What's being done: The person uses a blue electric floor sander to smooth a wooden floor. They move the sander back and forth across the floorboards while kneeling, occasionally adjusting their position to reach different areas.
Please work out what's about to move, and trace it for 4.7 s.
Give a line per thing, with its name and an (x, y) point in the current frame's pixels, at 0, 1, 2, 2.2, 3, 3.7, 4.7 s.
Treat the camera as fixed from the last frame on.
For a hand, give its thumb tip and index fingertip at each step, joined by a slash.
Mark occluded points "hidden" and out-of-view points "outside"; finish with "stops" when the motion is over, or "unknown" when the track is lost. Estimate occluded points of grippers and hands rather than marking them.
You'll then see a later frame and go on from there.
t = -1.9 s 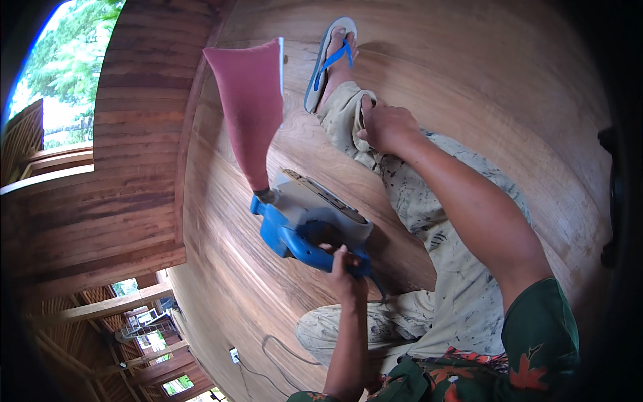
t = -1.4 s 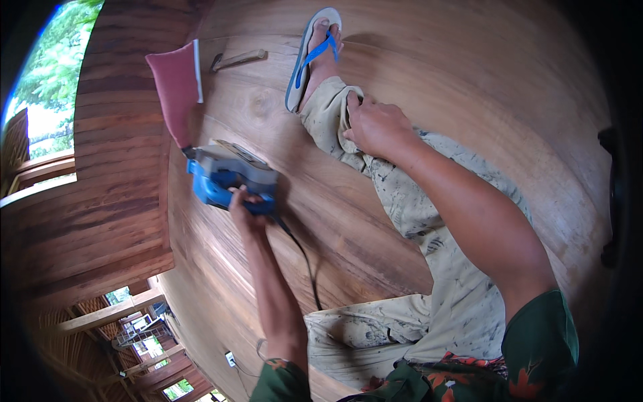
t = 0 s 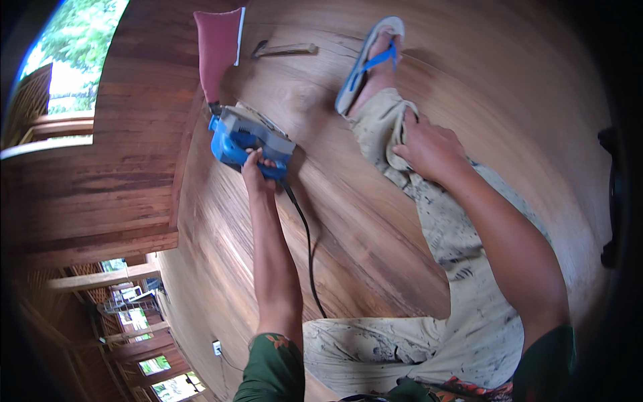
blue belt sander with pink dust bag: (249, 143) (287, 238) (260, 217) (279, 237) (215, 184) (237, 239) (264, 240)
left hand: (260, 149)/(252, 149) (334, 259)/(321, 257) (297, 228)/(288, 228) (322, 255)/(311, 253) (229, 186)/(224, 188) (256, 255)/(248, 253) (293, 256)/(282, 254)
right hand: (400, 148)/(413, 112) (406, 140)/(415, 99) (412, 137)/(414, 98) (411, 136)/(415, 100) (413, 139)/(411, 96) (410, 140)/(417, 96) (404, 143)/(415, 102)

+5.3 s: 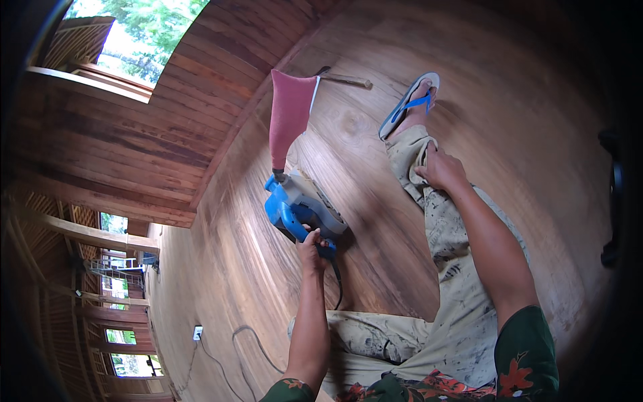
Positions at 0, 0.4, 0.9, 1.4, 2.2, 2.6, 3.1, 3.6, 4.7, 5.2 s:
blue belt sander with pink dust bag: (301, 208) (294, 205) (290, 191) (283, 174) (275, 159) (287, 176) (310, 213) (317, 222) (280, 172) (307, 214)
left hand: (318, 230)/(309, 227) (308, 222)/(300, 218) (302, 207)/(294, 204) (293, 186)/(286, 185) (285, 165)/(279, 165) (304, 186)/(296, 185) (335, 231)/(326, 227) (346, 245)/(336, 242) (297, 178)/(291, 177) (337, 236)/(327, 233)

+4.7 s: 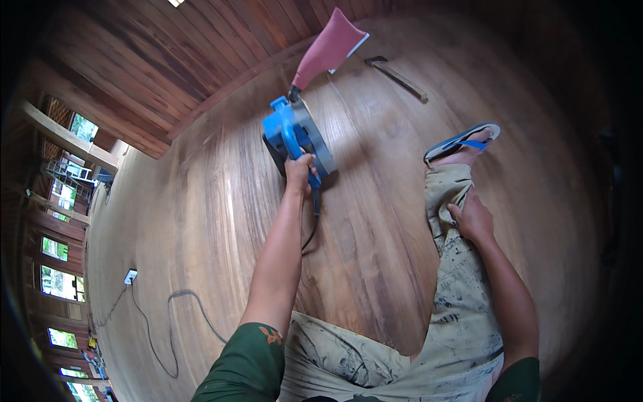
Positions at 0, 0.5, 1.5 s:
blue belt sander with pink dust bag: (295, 141) (314, 202) (284, 99)
left hand: (312, 155)/(305, 152) (339, 238)/(328, 231) (295, 104)/(290, 105)

